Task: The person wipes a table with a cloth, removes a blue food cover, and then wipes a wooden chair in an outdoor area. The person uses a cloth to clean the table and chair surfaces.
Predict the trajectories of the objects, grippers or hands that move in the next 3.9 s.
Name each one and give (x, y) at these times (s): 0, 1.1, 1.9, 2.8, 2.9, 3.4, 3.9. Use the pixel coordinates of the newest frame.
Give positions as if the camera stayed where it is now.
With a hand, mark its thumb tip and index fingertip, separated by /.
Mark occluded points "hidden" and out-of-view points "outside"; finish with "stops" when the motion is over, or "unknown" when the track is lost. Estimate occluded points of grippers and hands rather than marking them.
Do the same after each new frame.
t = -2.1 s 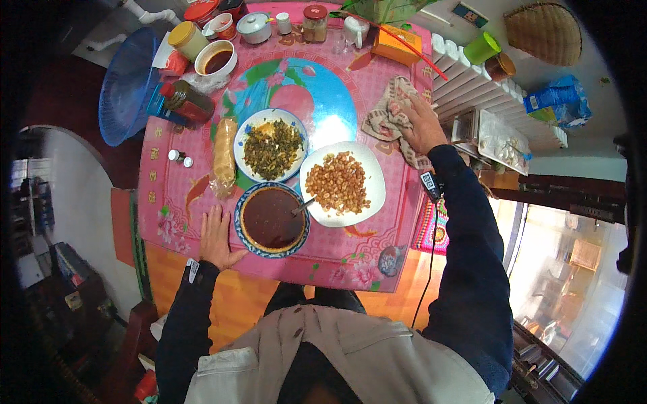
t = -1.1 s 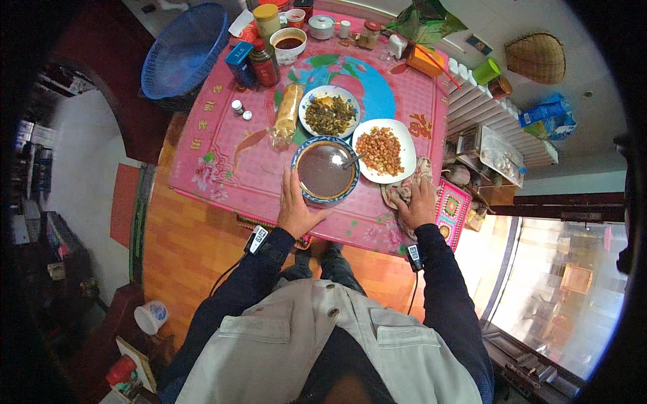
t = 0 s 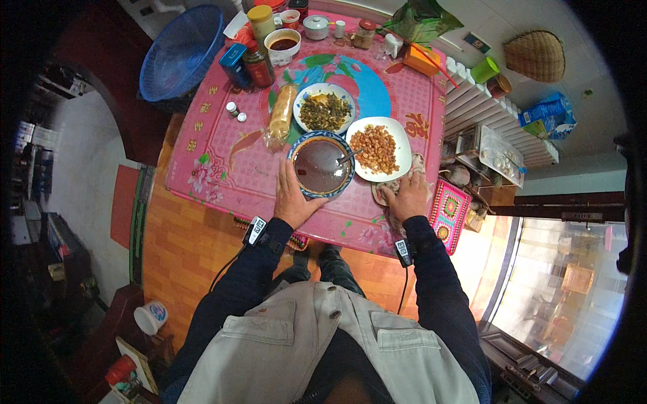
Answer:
beige and pink patterned cloth: (398, 188) (385, 188) (339, 206) (289, 221) (256, 203) (360, 233) (430, 158)
long bread in clear plastic bag: (280, 115) (278, 129) stops
left hand: (323, 199)/(288, 159) (325, 188)/(286, 158) (299, 245)/(266, 224) (296, 233)/(294, 210) (274, 217)/(269, 196) (362, 256)/(373, 236) (437, 177)/(443, 159)
right hand: (384, 189)/(407, 170) (381, 183)/(395, 169) (331, 217)/(343, 197) (392, 255)/(401, 240) (402, 263)/(413, 249) (424, 285)/(437, 276) (414, 314)/(424, 311)

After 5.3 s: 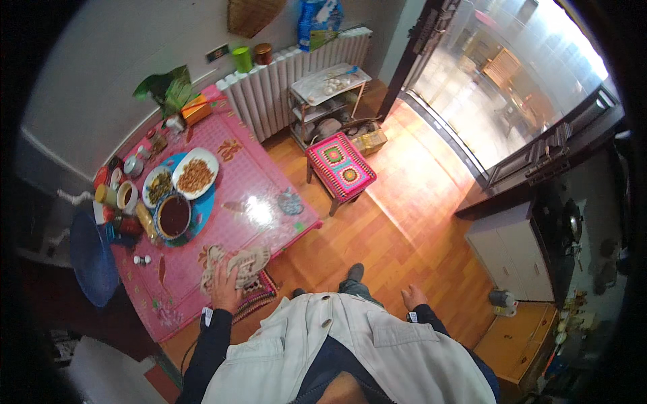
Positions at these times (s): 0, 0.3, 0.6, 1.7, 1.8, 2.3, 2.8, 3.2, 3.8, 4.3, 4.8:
beige and pink patterned cloth: (235, 268) (233, 261) (254, 229) (364, 139) (375, 143) (373, 140) (392, 120) (428, 95) (469, 72) (471, 67) (465, 61)
left hand: (238, 289)/(235, 268) (239, 278)/(230, 259) (258, 248)/(246, 232) (361, 140)/(355, 138) (372, 138)/(365, 138) (373, 134)/(366, 135) (391, 115)/(385, 116) (428, 92)/(424, 88) (470, 72)/(472, 68) (473, 67)/(476, 64) (465, 60)/(464, 53)
right hand: (401, 291)/(409, 286) (414, 298)/(419, 298) (422, 292)/(422, 297) (453, 249)/(453, 254) (451, 259)/(448, 265) (462, 234)/(459, 242) (481, 168)/(480, 173) (482, 169)/(481, 175) (484, 104)/(485, 105) (479, 86)/(480, 81) (492, 104)/(493, 105)

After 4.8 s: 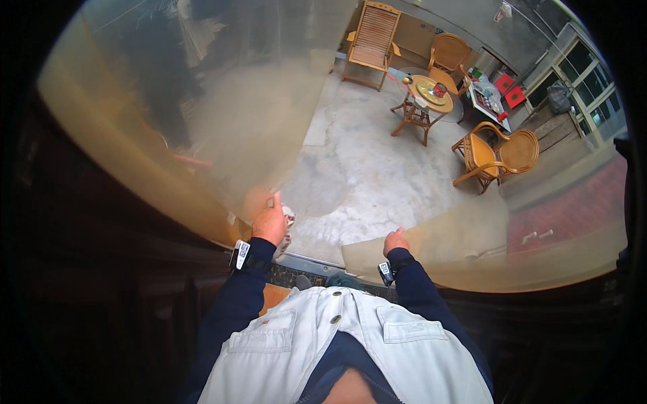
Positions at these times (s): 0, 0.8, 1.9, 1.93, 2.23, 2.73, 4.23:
beige and pink patterned cloth: (285, 225) (266, 205) (334, 103) (336, 100) (343, 77) (381, 50) (366, 58)
left hand: (284, 218)/(273, 192) (257, 201)/(238, 184) (324, 101)/(323, 100) (327, 97)/(325, 95) (333, 64)/(330, 68) (370, 34)/(374, 38) (356, 53)/(358, 54)
right hand: (390, 244)/(392, 237) (420, 251)/(421, 253) (412, 209)/(414, 216) (412, 206)/(414, 213) (415, 181)/(418, 186) (390, 103)/(390, 95) (370, 59)/(366, 60)

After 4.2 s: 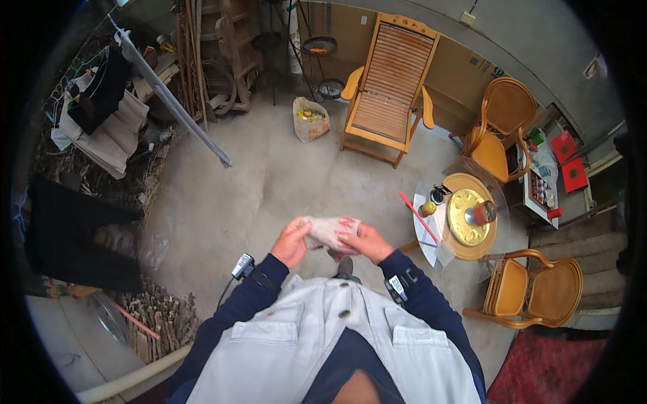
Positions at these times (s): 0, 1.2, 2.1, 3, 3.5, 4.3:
beige and pink patterned cloth: (332, 233) (370, 135) (355, 83) (437, 118) (426, 133) (423, 101)
left hand: (308, 224)/(315, 221) (355, 159)/(355, 148) (355, 75)/(358, 75) (350, 98)/(345, 84) (348, 105)/(341, 90) (345, 103)/(341, 90)
right hand: (342, 236)/(336, 228) (383, 122)/(377, 118) (384, 93)/(371, 98) (449, 119)/(444, 117) (422, 135)/(427, 136) (417, 100)/(423, 103)

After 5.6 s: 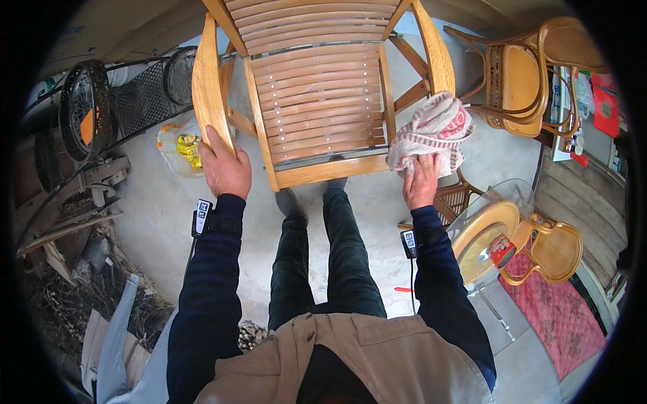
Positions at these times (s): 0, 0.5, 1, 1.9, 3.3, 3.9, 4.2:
beige and pink patterned cloth: (432, 134) (371, 143) (307, 159) (361, 87) (365, 66) (372, 125) (328, 135)
right hand: (408, 171)/(411, 156) (355, 164)/(372, 145) (322, 186)/(319, 168) (346, 98)/(362, 83) (372, 76)/(387, 57) (372, 161)/(376, 147) (315, 163)/(315, 152)

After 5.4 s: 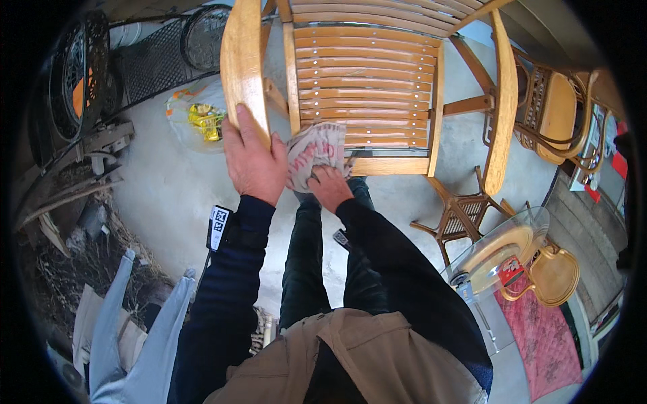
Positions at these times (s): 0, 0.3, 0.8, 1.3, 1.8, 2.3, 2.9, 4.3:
beige and pink patterned cloth: (317, 155) (411, 146) (327, 182) (390, 193) (217, 249) (248, 60) (255, 23) hidden
left hand: (274, 134)/(238, 105) (269, 132)/(237, 105) (274, 128)/(237, 103) (303, 203)/(319, 180) (240, 242)/(247, 216) (266, 61)/(240, 42) (264, 29)/(237, 9) unknown
right hand: (315, 186)/(315, 181) (405, 167)/(410, 157) (351, 184)/(342, 177) (395, 227)/(379, 206) (475, 133)/(504, 114) (477, 136)/(503, 119) (478, 137)/(502, 120) (466, 139)/(491, 121)

